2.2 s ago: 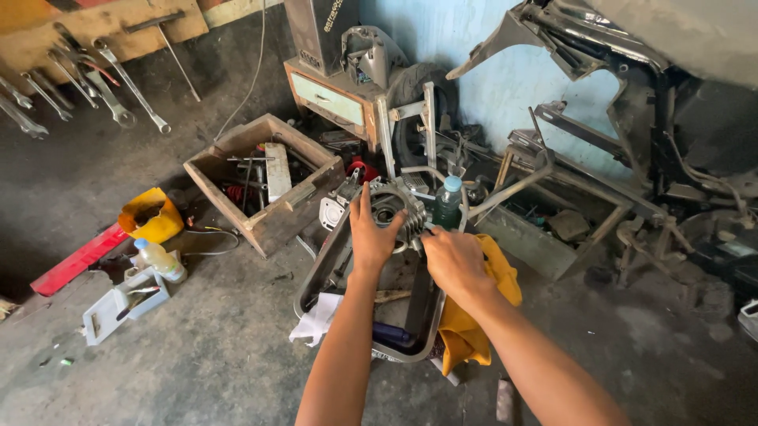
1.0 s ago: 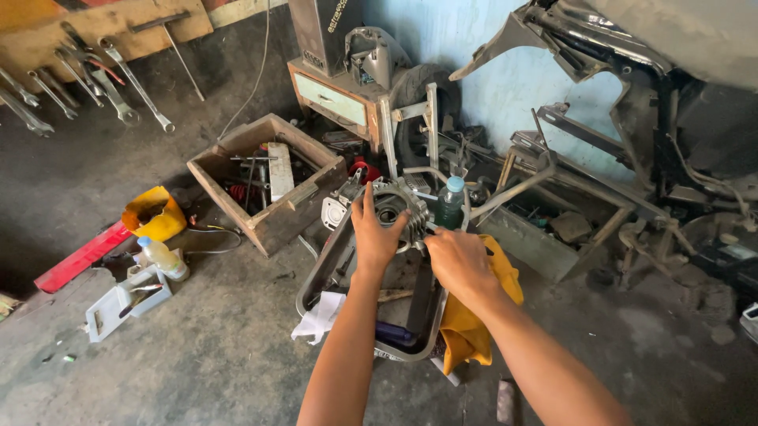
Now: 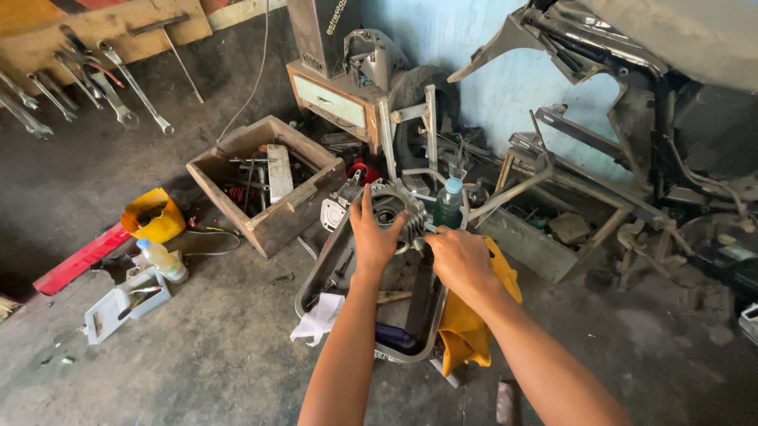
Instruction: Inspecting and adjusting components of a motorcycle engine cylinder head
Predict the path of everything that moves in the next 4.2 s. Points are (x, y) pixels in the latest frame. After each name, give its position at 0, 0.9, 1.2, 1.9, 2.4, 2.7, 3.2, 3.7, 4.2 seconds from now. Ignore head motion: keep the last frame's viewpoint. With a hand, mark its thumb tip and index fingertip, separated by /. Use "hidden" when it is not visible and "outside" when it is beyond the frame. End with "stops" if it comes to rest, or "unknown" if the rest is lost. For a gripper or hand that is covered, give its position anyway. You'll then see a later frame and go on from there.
thin yellow-handled scraping tool: (428, 232) (427, 232) (427, 234) (427, 232) (423, 250) (427, 245) (424, 248) stops
left hand: (408, 214)/(366, 184) (409, 214)/(368, 185) (409, 215)/(368, 186) (407, 215)/(367, 184) (406, 215)/(367, 185) (405, 216)/(365, 184) (400, 216)/(360, 185) (391, 220)/(354, 192) (390, 221)/(354, 193)
right hand: (431, 247)/(429, 246) (425, 244)/(435, 253) (423, 245)/(431, 251) (428, 248)/(427, 242) (424, 253)/(441, 262) (429, 253)/(427, 247) (425, 256)/(419, 243) (418, 260)/(412, 249) (419, 259)/(414, 247)

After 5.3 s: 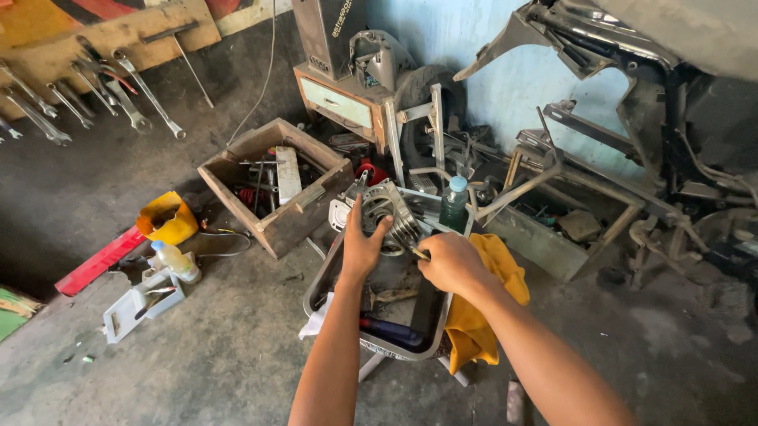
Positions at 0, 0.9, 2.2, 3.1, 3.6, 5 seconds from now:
thin yellow-handled scraping tool: (420, 253) (416, 287) (419, 288) (425, 245) (426, 239) (431, 228)
left hand: (394, 218)/(361, 193) (389, 216)/(364, 196) (389, 215)/(363, 195) (414, 219)/(366, 188) (410, 216)/(363, 187) (360, 230)/(353, 203)
right hand: (423, 262)/(424, 257) (407, 265)/(417, 249) (405, 263)/(414, 249) (427, 257)/(422, 242) (433, 254)/(428, 239) (417, 231)/(423, 231)

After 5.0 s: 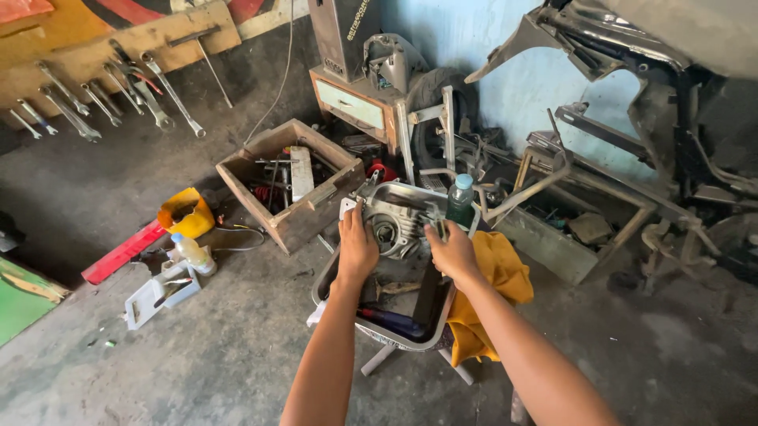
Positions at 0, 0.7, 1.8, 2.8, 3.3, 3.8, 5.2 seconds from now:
thin yellow-handled scraping tool: (439, 227) (435, 227) (419, 237) (409, 246) stops
left hand: (370, 228)/(363, 201) (375, 211)/(359, 202) (392, 228)/(391, 213) (383, 221)/(391, 211) stops
right hand: (426, 230)/(432, 231) (424, 233)/(431, 240) (422, 256)/(424, 242) (415, 258)/(411, 238) (413, 260)/(408, 240) stops

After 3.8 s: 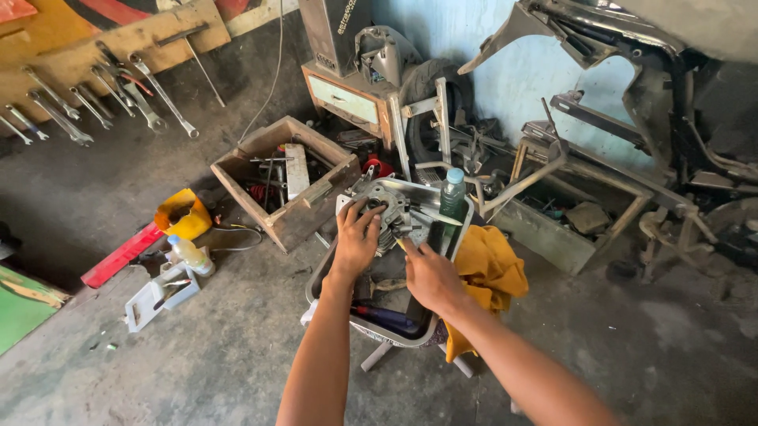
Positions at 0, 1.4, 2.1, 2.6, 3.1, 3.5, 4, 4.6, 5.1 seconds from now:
right hand: (406, 257)/(402, 238) (410, 257)/(402, 238) (405, 253)/(402, 237) (400, 254)/(396, 243) (398, 259)/(398, 247) (400, 260)/(401, 251) (397, 260)/(397, 253) (401, 258)/(399, 244) (396, 262)/(393, 247)

